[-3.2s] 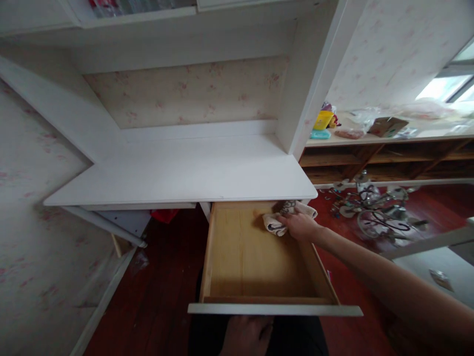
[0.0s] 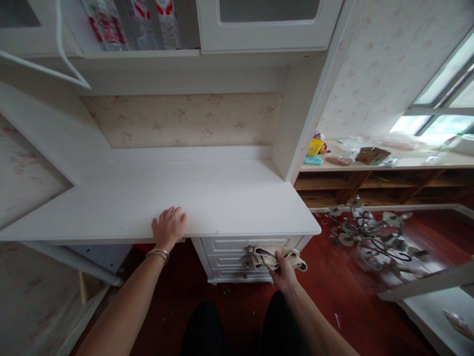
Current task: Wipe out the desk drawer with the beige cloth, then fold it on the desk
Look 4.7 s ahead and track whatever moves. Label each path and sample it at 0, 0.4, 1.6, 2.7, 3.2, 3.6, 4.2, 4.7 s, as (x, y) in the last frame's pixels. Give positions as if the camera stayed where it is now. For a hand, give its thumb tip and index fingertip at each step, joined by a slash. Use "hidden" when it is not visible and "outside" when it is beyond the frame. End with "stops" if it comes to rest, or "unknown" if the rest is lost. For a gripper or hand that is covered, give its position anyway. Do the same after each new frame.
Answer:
beige patterned cloth: (276, 259) (282, 253) (251, 260) (223, 256) (253, 262) (285, 254) (255, 228) (219, 208)
right hand: (273, 252)/(275, 248) (277, 247)/(280, 240) (252, 254)/(254, 246) (219, 246)/(221, 241) (248, 257)/(251, 252) (279, 249)/(281, 239) (254, 222)/(250, 215) (218, 215)/(215, 214)

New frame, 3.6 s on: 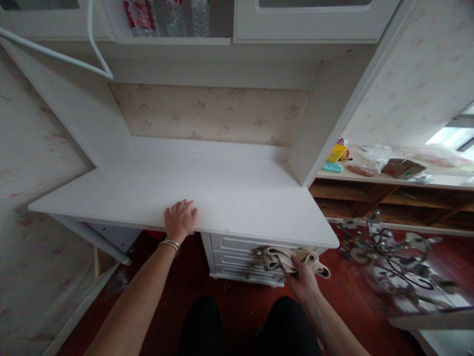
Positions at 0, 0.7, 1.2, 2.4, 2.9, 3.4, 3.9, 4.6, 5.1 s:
beige patterned cloth: (294, 262) (268, 231) (230, 205) stops
right hand: (290, 256)/(293, 247) (270, 227)/(266, 218) (231, 213)/(228, 211) (313, 211)/(318, 213) stops

